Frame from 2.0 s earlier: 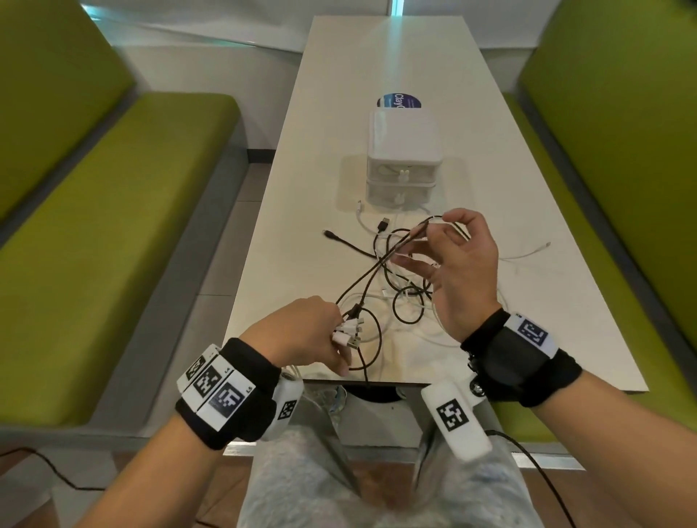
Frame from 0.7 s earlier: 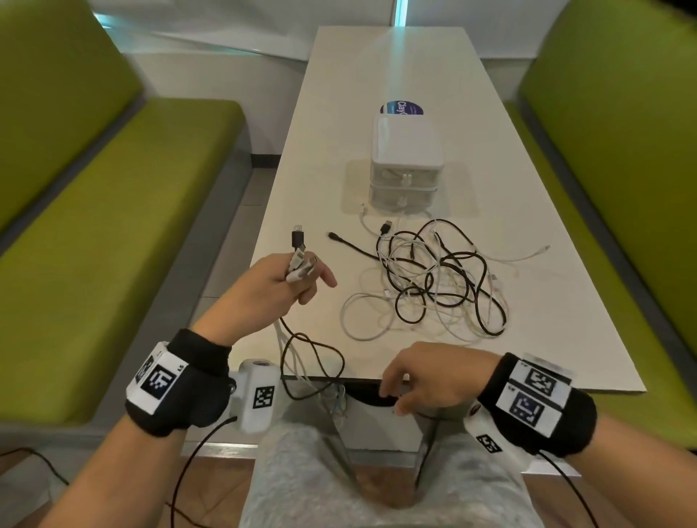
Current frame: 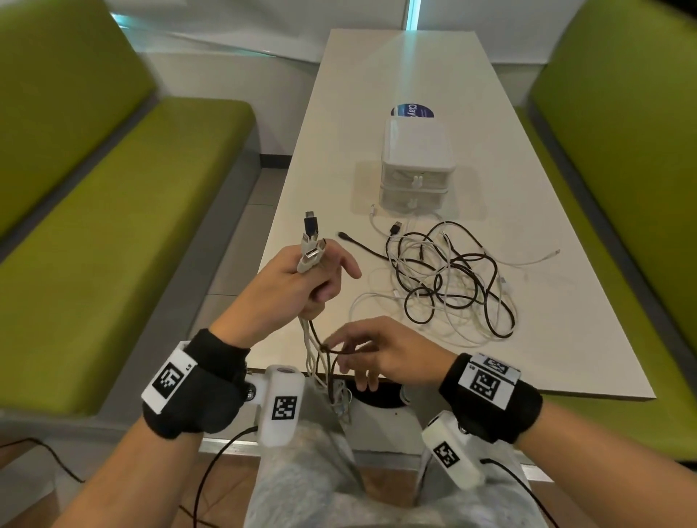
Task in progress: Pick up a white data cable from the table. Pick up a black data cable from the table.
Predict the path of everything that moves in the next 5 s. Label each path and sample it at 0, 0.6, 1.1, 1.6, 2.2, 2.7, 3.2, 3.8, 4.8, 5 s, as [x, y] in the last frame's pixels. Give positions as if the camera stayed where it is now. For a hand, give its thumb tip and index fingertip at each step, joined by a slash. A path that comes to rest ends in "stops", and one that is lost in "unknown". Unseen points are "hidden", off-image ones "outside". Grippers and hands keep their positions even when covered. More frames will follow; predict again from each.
bundle of white and black data cables: [311, 254] [317, 244] [314, 224] [354, 245] [369, 258] [366, 259] [364, 257] [292, 214] [296, 220] [341, 241]
white data cable: [371, 302] [371, 302] [371, 302] [388, 295] [403, 280] [417, 271] [447, 273] [407, 247] [408, 230] [416, 241]
left hand: [338, 247]/[353, 279] [344, 238]/[358, 273] [343, 220]/[358, 253] [379, 231]/[397, 274] [388, 244]/[394, 285] [388, 240]/[410, 271] [398, 238]/[389, 282] [324, 182]/[326, 249] [316, 204]/[325, 242] [353, 227]/[366, 218]
right hand: [339, 356]/[321, 345] [370, 324]/[371, 332] [397, 403]/[406, 415] [391, 305]/[401, 311] [416, 297]/[419, 312] [403, 266]/[412, 278] [395, 262]/[382, 242] [410, 285]/[446, 311] [424, 278]/[448, 300] [415, 281]/[445, 301]

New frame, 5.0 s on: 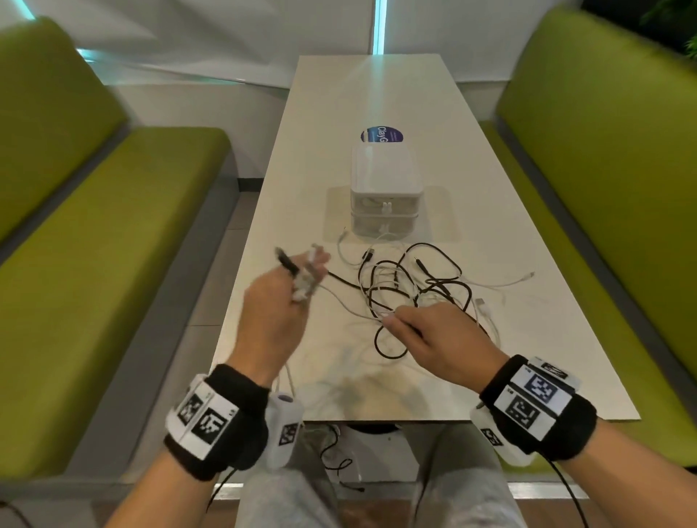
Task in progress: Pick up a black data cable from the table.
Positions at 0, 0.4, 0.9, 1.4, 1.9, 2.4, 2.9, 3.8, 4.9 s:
bundle of white and black data cables: [304, 282] [311, 304] [318, 302] [336, 304] [341, 298] [283, 262] [329, 319] [261, 285] [244, 275]
white data cable: [354, 312] [357, 305] [358, 287] [363, 297] [369, 287] [343, 273] [345, 405] [321, 382] [310, 396]
left hand: [315, 267]/[329, 256] [306, 300]/[332, 315] [317, 282]/[328, 233] [330, 293]/[351, 302] [335, 285]/[362, 239] [279, 253]/[305, 255] [336, 308]/[369, 318] [287, 264]/[316, 276] [274, 235]/[305, 268]
right hand: [384, 318]/[416, 339] [387, 311]/[413, 331] [383, 305]/[409, 323] [399, 300]/[421, 318] [397, 289]/[419, 308] [401, 285]/[419, 311] [378, 431]/[383, 442] [343, 374]/[335, 337] [349, 378]/[350, 356]

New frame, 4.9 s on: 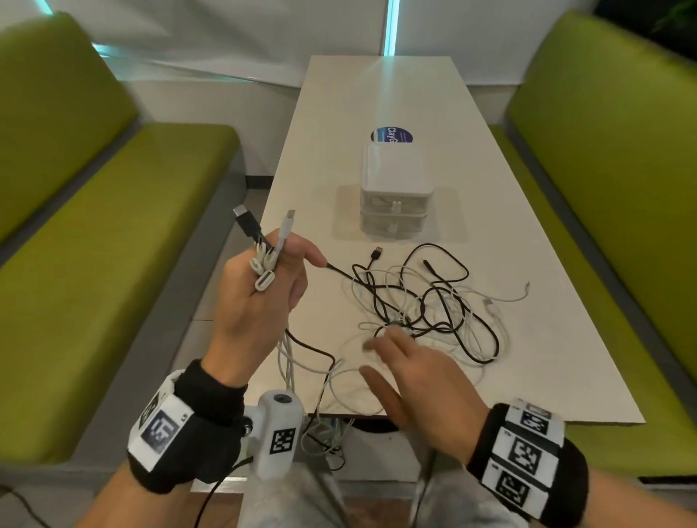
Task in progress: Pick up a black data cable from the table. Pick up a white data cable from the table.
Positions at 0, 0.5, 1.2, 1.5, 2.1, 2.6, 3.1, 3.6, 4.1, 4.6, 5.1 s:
bundle of white and black data cables: [264, 265] [281, 259] [330, 242] [369, 263] [387, 269] [415, 284] [346, 238] [372, 234] [382, 265] [335, 252] [409, 296]
white data cable: [333, 376] [345, 402] [381, 415] [402, 433] [410, 446] [402, 474] [421, 434] [404, 405] [400, 433] [399, 420] [386, 451]
white data cable: [474, 291] [474, 291] [474, 291] [474, 291] [476, 282] [460, 305] [404, 276] [404, 266] [415, 290] [411, 280] [436, 304]
left hand: [293, 227]/[323, 259] [308, 221]/[336, 253] [360, 211]/[389, 242] [400, 239]/[421, 267] [411, 251]/[427, 274] [431, 275]/[454, 269] [372, 221]/[388, 250] [405, 231]/[401, 243] [406, 256]/[423, 271] [332, 248]/[355, 250] [414, 294]/[436, 276]
right hand: [358, 371]/[359, 350] [343, 416]/[357, 419] [407, 457]/[376, 450] [413, 402]/[378, 386] [498, 288]/[488, 286] [444, 251]/[428, 245] [404, 276]/[399, 294] [407, 272]/[434, 295] [413, 292]/[424, 306] [448, 290]/[467, 314] [430, 291]/[437, 311]

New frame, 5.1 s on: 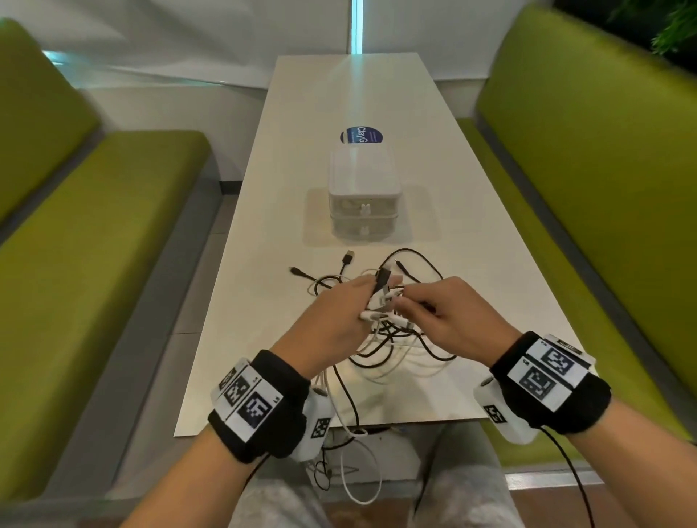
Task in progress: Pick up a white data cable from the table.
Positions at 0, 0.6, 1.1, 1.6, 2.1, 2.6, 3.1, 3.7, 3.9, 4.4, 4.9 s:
bundle of white and black data cables: [378, 303] [302, 257] [389, 311] [309, 273] [281, 262] [371, 319] [289, 297] [362, 313] [344, 307] [305, 297] [263, 306]
white data cable: [360, 466] [376, 454] [376, 469] [332, 466] [312, 471] [313, 458] [312, 466] [316, 457] [314, 459] [302, 476] [298, 505]
white data cable: [396, 316] [368, 240] [406, 300] [363, 287] [347, 220] [384, 311] [343, 285] [374, 311] [370, 304] [360, 361] [330, 455]
left hand: [383, 301]/[404, 281] [300, 251]/[323, 248] [372, 311]/[404, 278] [314, 264]/[326, 271] [283, 253]/[292, 261] [351, 325]/[380, 302] [301, 282]/[321, 277] [345, 319]/[376, 280] [331, 304]/[355, 287] [321, 279]/[340, 275] [296, 285]/[303, 297]
right hand: [396, 298]/[407, 316] [408, 287]/[420, 306] [385, 318]/[391, 331] [397, 296]/[413, 317] [392, 300]/[403, 323] [377, 320]/[383, 330] [379, 298]/[389, 316] [377, 297]/[385, 312] [382, 300]/[397, 320] [367, 345]/[357, 366] [405, 475]/[371, 467]

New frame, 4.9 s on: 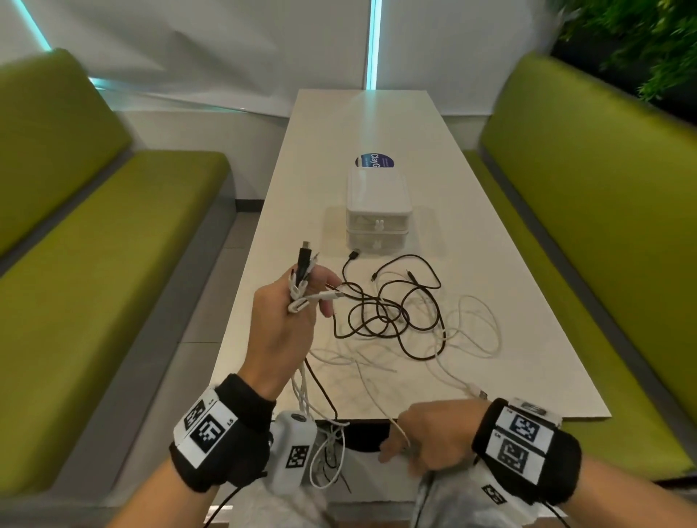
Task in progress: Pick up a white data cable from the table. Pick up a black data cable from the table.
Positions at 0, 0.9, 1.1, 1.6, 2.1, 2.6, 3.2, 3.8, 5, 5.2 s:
bundle of white and black data cables: [301, 292] [287, 284] [294, 293] [285, 286] [279, 273] [309, 287] [316, 298] [321, 299] [223, 271] [299, 294]
white data cable: [368, 386] [338, 355] [330, 360] [356, 408] [369, 393] [410, 387] [372, 378] [375, 364] [323, 346] hidden
white data cable: [470, 329] [470, 329] [470, 329] [470, 329] [470, 329] [470, 329] [464, 323] [424, 361] [345, 313] [364, 322]
left hand: [329, 275]/[334, 286] [307, 270]/[329, 284] [315, 279]/[333, 293] [313, 260]/[333, 285] [311, 237]/[335, 269] [339, 256]/[354, 286] [345, 273]/[359, 299] [335, 276]/[358, 283] [250, 236]/[255, 283] [327, 270]/[330, 312]
right hand: [413, 462]/[381, 456] [336, 376]/[328, 351] [344, 374]/[333, 337] [363, 443]/[359, 447] [375, 461]/[376, 460] [394, 405]/[418, 414] [455, 342]/[447, 330] [390, 291]/[396, 296] [388, 333]/[410, 357] [388, 328]/[413, 354]

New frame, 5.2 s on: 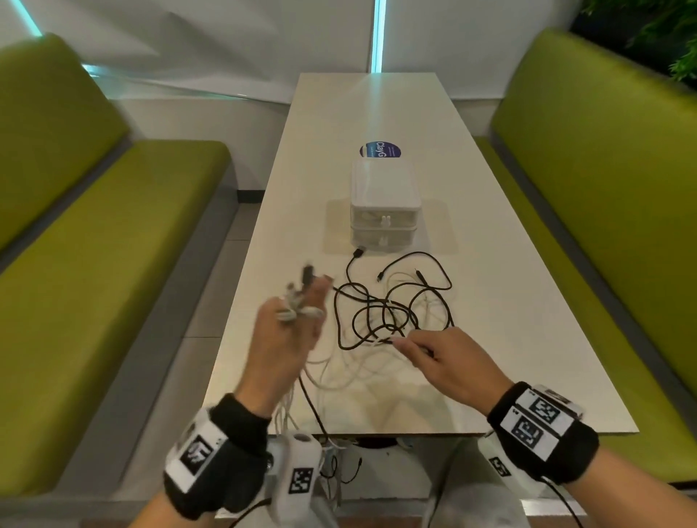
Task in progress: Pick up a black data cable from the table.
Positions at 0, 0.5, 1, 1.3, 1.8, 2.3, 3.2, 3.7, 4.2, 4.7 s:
bundle of white and black data cables: [297, 306] [321, 322] [306, 305] [308, 303] [361, 333] [309, 302] [269, 301] [300, 336] [316, 338] [317, 311]
white data cable: [370, 348] [382, 344] [377, 303] [388, 309] [395, 362] [399, 344] [389, 328] [363, 486] [361, 473] [354, 379]
tangled black data cable: [390, 308] [390, 308] [390, 308] [390, 308] [390, 308] [390, 308] [390, 308] [390, 308] [390, 308] [407, 329]
left hand: [329, 280]/[332, 325] [341, 311]/[349, 331] [327, 280]/[322, 282] [334, 267]/[339, 266] [377, 319]/[389, 337] [346, 300]/[322, 321] [297, 290]/[306, 306] [326, 325]/[332, 337] [361, 324]/[342, 362] [349, 285]/[325, 337]
right hand: [397, 339]/[423, 366] [392, 355]/[420, 374] [399, 336]/[417, 351] [405, 335]/[419, 351] [385, 370]/[420, 380] [409, 324]/[436, 346] [411, 359]/[413, 393] [438, 429]/[466, 443] [335, 428]/[322, 365] [437, 321]/[437, 330]

